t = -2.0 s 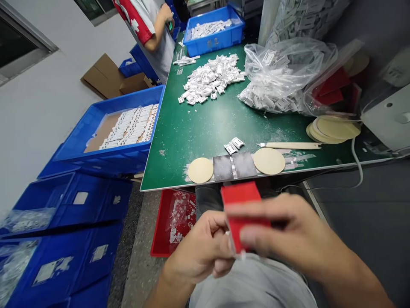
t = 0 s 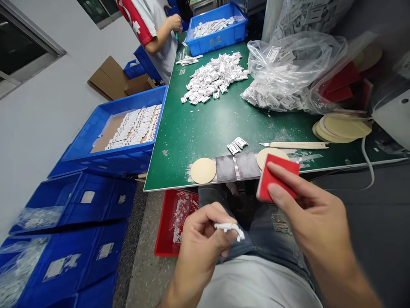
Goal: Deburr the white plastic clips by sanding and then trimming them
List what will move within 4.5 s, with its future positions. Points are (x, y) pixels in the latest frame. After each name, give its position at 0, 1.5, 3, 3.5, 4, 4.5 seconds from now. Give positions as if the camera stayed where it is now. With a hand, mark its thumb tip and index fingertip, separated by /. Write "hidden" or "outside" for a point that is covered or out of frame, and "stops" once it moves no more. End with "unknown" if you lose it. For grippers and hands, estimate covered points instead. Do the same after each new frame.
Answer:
red square sanding pad: (278, 179) (301, 197) (310, 241) (273, 229) (237, 249) (240, 201)
white plastic clip: (230, 229) (250, 226) hidden hidden hidden hidden
white plastic clip: (240, 143) (240, 143) (244, 173) (236, 209) (229, 208) (222, 213)
left hand: (234, 226)/(230, 227) (253, 229)/(271, 235) (247, 163)/(242, 164) (243, 211)/(233, 197) (233, 215)/(197, 199) (227, 218)/(191, 215)
right hand: (258, 214)/(249, 205) (301, 198)/(286, 186) (323, 247)/(293, 220) (265, 206)/(251, 192) (249, 219)/(240, 201) (252, 201)/(245, 180)

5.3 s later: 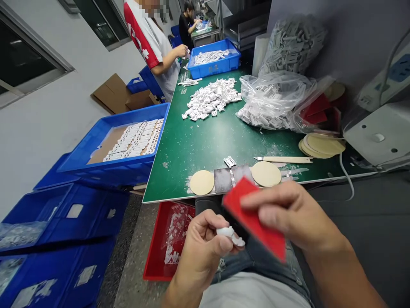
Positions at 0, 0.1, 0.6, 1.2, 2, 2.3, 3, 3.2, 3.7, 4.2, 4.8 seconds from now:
red square sanding pad: (254, 218) (241, 177) (258, 186) (263, 184) (257, 189) (252, 194) (253, 228) (280, 225) (341, 202) (323, 204) (279, 200)
white plastic clip: (231, 236) (233, 239) (220, 227) (224, 232) (217, 226) (216, 226) (229, 213) (250, 221) (247, 70) hidden hidden
white plastic clip: (229, 162) (229, 162) (229, 162) (229, 162) (229, 162) (229, 162) (229, 162) (229, 162) (229, 162) (224, 177) (217, 199)
left hand: (231, 236)/(223, 227) (230, 241)/(223, 230) (221, 230)/(211, 224) (220, 236)/(217, 239) (217, 232)/(206, 232) (219, 232)/(206, 226) (228, 210)/(225, 202) (249, 217)/(246, 212) (260, 81)/(257, 66) (234, 146)/(236, 141) (217, 188)/(228, 181)
right hand: (242, 194)/(230, 188) (236, 193)/(225, 190) (258, 179)/(248, 175) (240, 198)/(237, 178) (244, 196)/(238, 186) (241, 204)/(231, 198) (264, 247)/(248, 220) (271, 226)/(265, 214) (330, 208)/(314, 200) (314, 208)/(300, 202) (278, 206)/(267, 198)

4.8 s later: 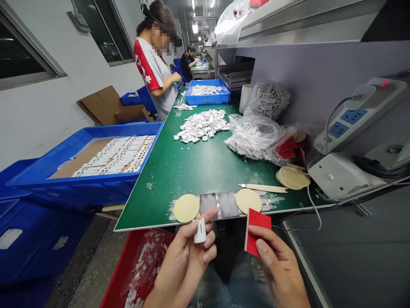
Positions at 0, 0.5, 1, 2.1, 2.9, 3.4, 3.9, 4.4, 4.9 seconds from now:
red square sanding pad: (258, 233) (241, 215) (240, 210) (227, 232) (224, 213) (229, 234) (228, 233) (227, 233) (234, 234)
white plastic clip: (201, 231) (214, 248) (212, 253) (214, 274) (222, 295) (209, 276) (210, 264) (211, 267) (192, 264)
left hand: (202, 219)/(212, 211) (214, 246)/(219, 236) (211, 258)/(204, 249) (201, 289)/(180, 297) (213, 289)/(210, 280) (206, 276)/(198, 268) (200, 278)/(203, 274) (205, 280)/(196, 283) (199, 261)/(195, 260)
right hand: (257, 240)/(248, 231) (228, 245)/(220, 218) (234, 233)/(227, 215) (244, 246)/(227, 229) (216, 232)/(210, 221) (235, 227)/(219, 228) unknown

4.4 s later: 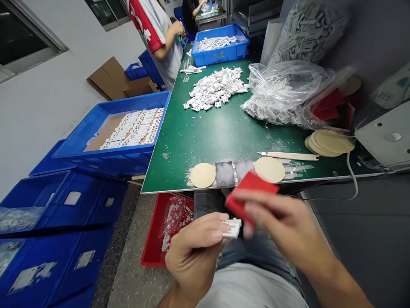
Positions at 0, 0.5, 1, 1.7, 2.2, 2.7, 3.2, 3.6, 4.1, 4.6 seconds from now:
red square sanding pad: (251, 198) (257, 199) (242, 203) (252, 204) (260, 210) (264, 210) (266, 207) (266, 207) (275, 214) (252, 155)
white plastic clip: (232, 228) (212, 224) (226, 219) (220, 217) (227, 225) (232, 229) (230, 226) (233, 224) (240, 234) (225, 230)
left hand: (227, 239)/(218, 241) (219, 222)/(215, 221) (220, 227)/(198, 217) (218, 219)/(209, 215) (227, 229)/(220, 217) (236, 231)/(233, 228) (225, 217)/(226, 224) (227, 217)/(229, 221) (232, 232)/(227, 227) (219, 225)/(215, 220)
right hand: (258, 214)/(246, 203) (257, 197)/(243, 194) (252, 213)/(242, 201) (233, 232)/(229, 215) (240, 233)/(235, 224) (245, 232)/(239, 226) (240, 234)/(241, 223) (243, 231)/(240, 224) (253, 230)/(243, 226) (248, 162)/(241, 166)

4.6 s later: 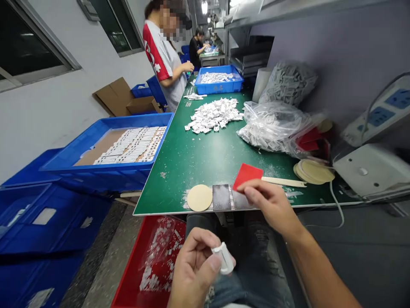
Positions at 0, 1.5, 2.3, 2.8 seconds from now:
red square sanding pad: (248, 178) (240, 167) stops
worn gray sanding pad with red back: (221, 197) (218, 200) (221, 197) (196, 175)
worn gray sanding pad with red back: (240, 199) (238, 197) (259, 203) (256, 195)
left hand: (218, 252)/(213, 246) (221, 210)/(220, 202) (228, 205)/(224, 200) (187, 178)/(187, 182)
right hand: (245, 187)/(238, 190) (239, 204)/(238, 194) (271, 204)/(269, 201) (272, 190)/(263, 192)

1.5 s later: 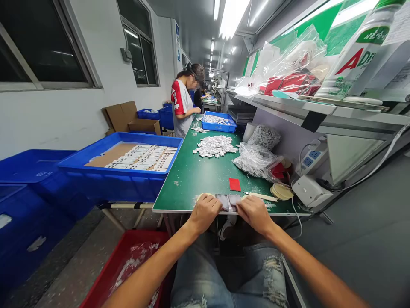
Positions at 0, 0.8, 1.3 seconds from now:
worn gray sanding pad with red back: (222, 202) (225, 199) (215, 178)
worn gray sanding pad with red back: (235, 201) (251, 200) (249, 195)
left hand: (223, 210)/(222, 204) (228, 207)/(225, 204) (207, 180)/(205, 184)
right hand: (236, 205)/(236, 199) (257, 200)/(256, 200) (258, 192)/(252, 195)

